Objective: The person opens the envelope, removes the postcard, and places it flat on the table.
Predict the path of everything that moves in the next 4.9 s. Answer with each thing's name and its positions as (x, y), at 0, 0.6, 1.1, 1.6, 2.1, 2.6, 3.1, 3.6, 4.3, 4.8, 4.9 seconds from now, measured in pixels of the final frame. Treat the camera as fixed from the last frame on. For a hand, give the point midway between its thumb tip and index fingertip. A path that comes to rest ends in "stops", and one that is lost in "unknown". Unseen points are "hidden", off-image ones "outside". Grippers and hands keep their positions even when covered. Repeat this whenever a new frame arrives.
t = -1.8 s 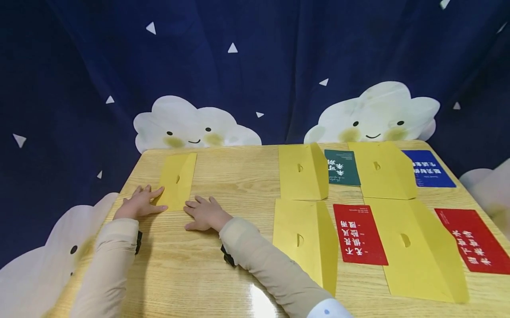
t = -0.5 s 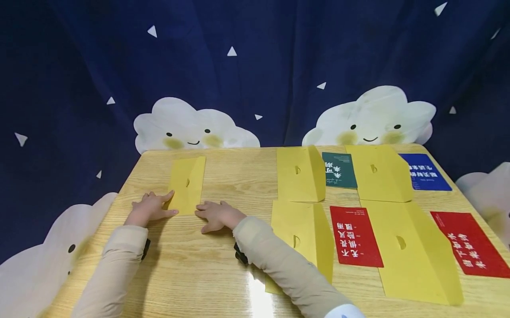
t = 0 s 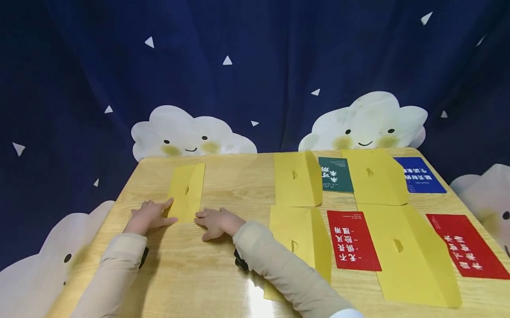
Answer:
yellow envelope: (186, 193) (190, 196) (196, 199) (200, 201) (205, 205) (210, 208) stops
left hand: (178, 210) (182, 213) (189, 216) (194, 218) (199, 222) (203, 225) (205, 228) (205, 227) (210, 207) (218, 203) (218, 203)

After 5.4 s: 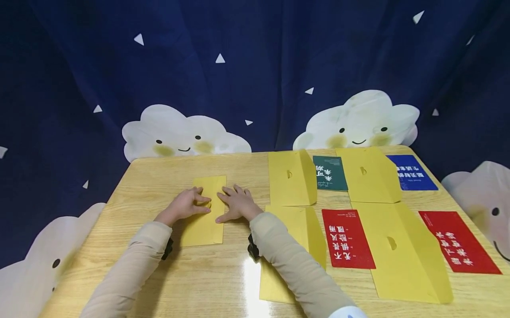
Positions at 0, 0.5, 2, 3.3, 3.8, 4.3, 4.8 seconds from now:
left hand: (213, 205) (211, 206) (210, 206) (210, 206) (210, 206) (213, 203) (212, 193)

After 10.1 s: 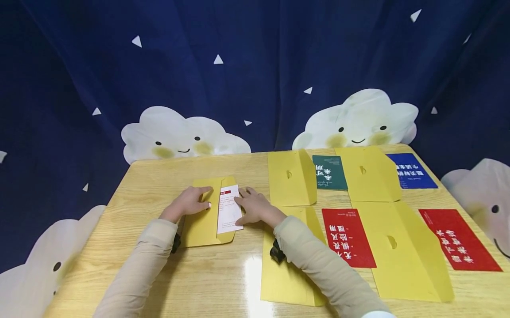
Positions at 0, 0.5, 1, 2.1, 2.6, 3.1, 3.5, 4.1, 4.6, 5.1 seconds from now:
white postcard with red stripe: (229, 208) (231, 209) (231, 208) (234, 206) (238, 204) (243, 200) (249, 197) (258, 193) (259, 184) (255, 180)
left hand: (215, 196) (217, 195) (218, 196) (225, 202) (224, 202) (224, 202) (221, 198) (207, 222) (208, 222) unknown
right hand: (237, 210) (240, 209) (239, 204) (247, 200) (251, 197) (257, 194) (263, 191) (272, 187) (274, 179) (270, 175)

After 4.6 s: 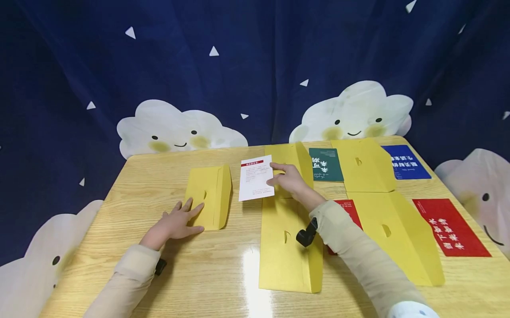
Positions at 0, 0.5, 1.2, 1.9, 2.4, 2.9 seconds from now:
yellow envelope: (207, 197) hidden hidden (201, 177) stops
white postcard with red stripe: (257, 178) (252, 173) (246, 168) (243, 170) stops
right hand: (271, 173) (267, 168) (260, 164) (256, 166) (259, 166) (262, 167)

